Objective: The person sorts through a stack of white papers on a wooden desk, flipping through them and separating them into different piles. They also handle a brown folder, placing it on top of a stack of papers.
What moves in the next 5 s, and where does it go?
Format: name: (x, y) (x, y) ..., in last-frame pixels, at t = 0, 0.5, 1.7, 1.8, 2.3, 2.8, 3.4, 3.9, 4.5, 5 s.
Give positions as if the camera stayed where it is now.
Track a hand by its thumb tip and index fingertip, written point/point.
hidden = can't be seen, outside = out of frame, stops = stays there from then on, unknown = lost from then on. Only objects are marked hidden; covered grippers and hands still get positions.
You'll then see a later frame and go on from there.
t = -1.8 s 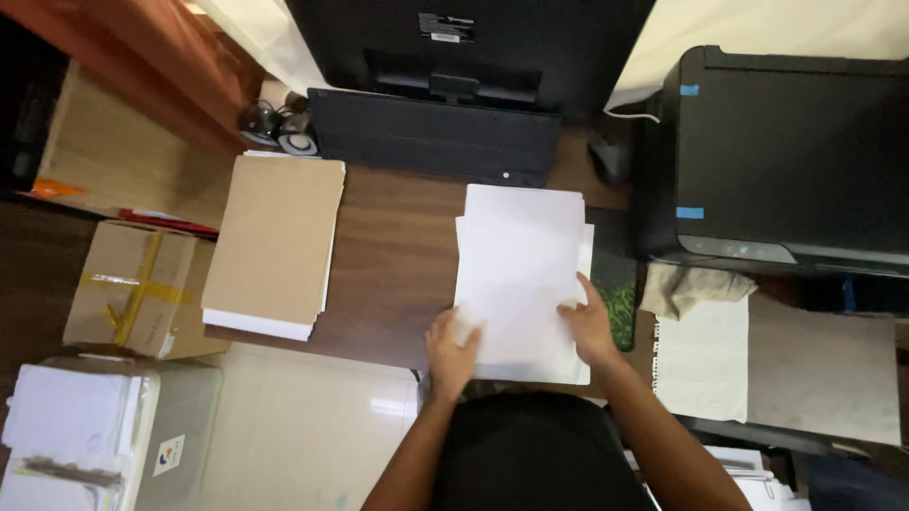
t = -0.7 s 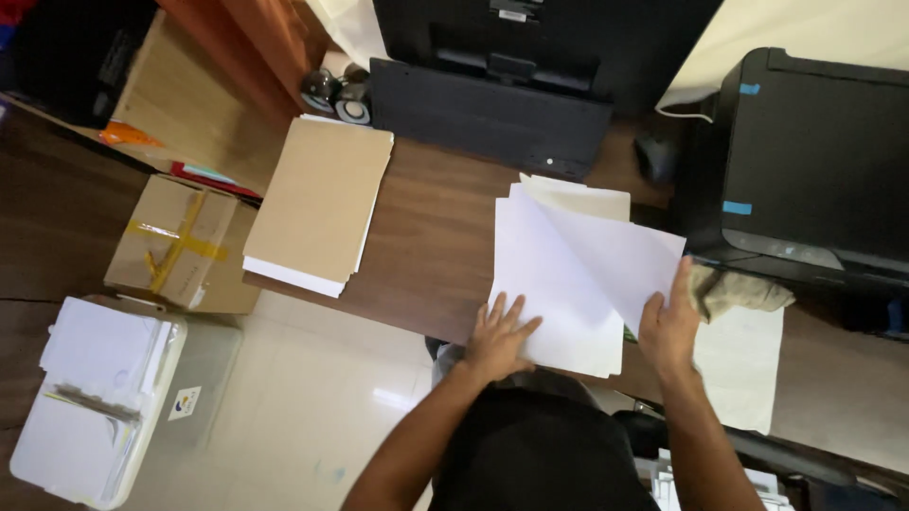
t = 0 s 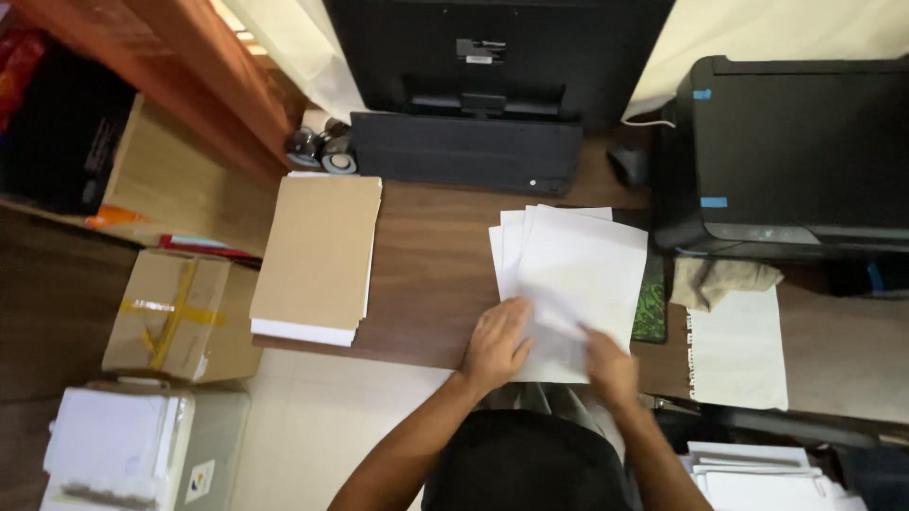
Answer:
left hand: (535, 344)/(536, 310) (491, 357)/(499, 337) (511, 347)/(520, 341) (524, 344)/(530, 332) (521, 333)/(515, 322) (540, 350)/(544, 343) (531, 332)/(497, 319) (496, 346)/(490, 340) (516, 319)/(520, 318) (510, 351)/(501, 320)
right hand: (589, 348)/(583, 326) (639, 335)/(631, 309) (586, 335)/(567, 318) (550, 365)/(546, 332) (567, 341)/(592, 338) (609, 337)/(611, 314) (628, 329)/(622, 299) (663, 322)/(665, 299) (534, 370)/(553, 321) (640, 332)/(654, 315)

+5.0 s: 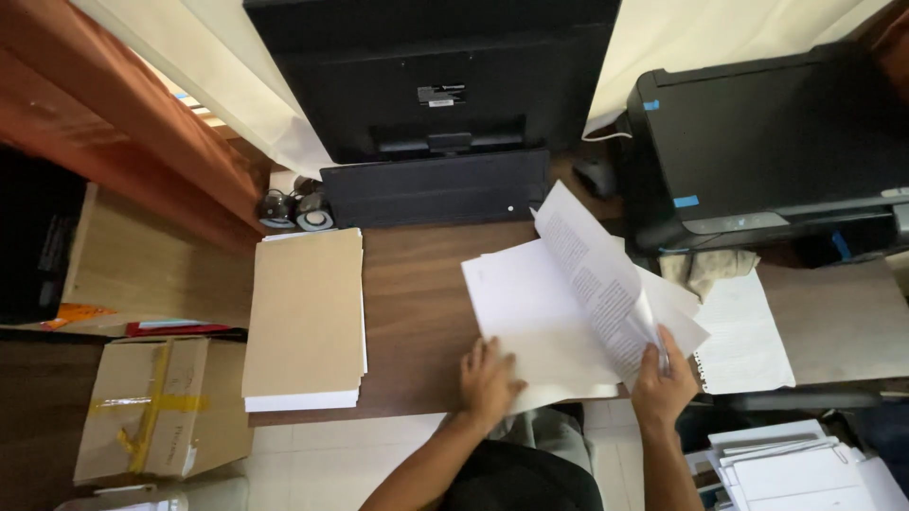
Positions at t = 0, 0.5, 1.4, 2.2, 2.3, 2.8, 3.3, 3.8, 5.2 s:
stack of white papers: (575, 305) (533, 310) (528, 327) (531, 325) (533, 327) (540, 328) (507, 298) (478, 323) (502, 300)
left hand: (526, 386)/(511, 356) (462, 361)/(436, 329) (495, 368)/(479, 349) (497, 345)/(459, 351) (498, 347)/(463, 349) (500, 346)/(465, 337) (446, 319)/(424, 290) (431, 333)/(423, 305) (448, 329)/(432, 313)
right hand: (652, 347)/(662, 327) (634, 341)/(639, 321) (566, 399)/(553, 349) (568, 309)/(566, 297) (568, 310)/(573, 298) (566, 307)/(560, 308) (543, 313)/(540, 299) (515, 325)/(513, 306) (541, 302)/(540, 291)

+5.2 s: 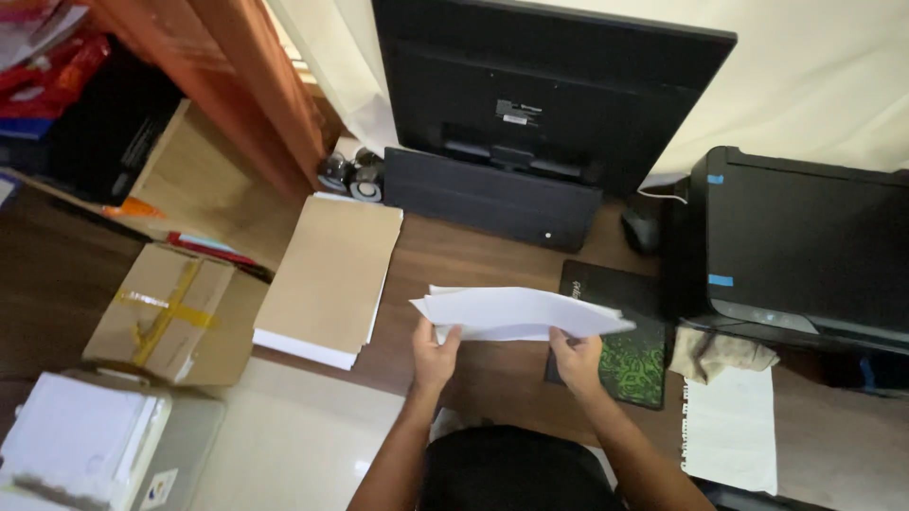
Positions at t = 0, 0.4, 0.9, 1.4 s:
stack of white papers: (517, 314) (503, 330) (505, 330) (384, 265)
left hand: (457, 325)/(447, 306) (456, 341)/(439, 318) (450, 335)/(442, 319) (321, 285)/(306, 259)
right hand: (555, 327)/(557, 316) (546, 336)/(549, 320) (547, 338)/(547, 328) (426, 302)/(425, 295)

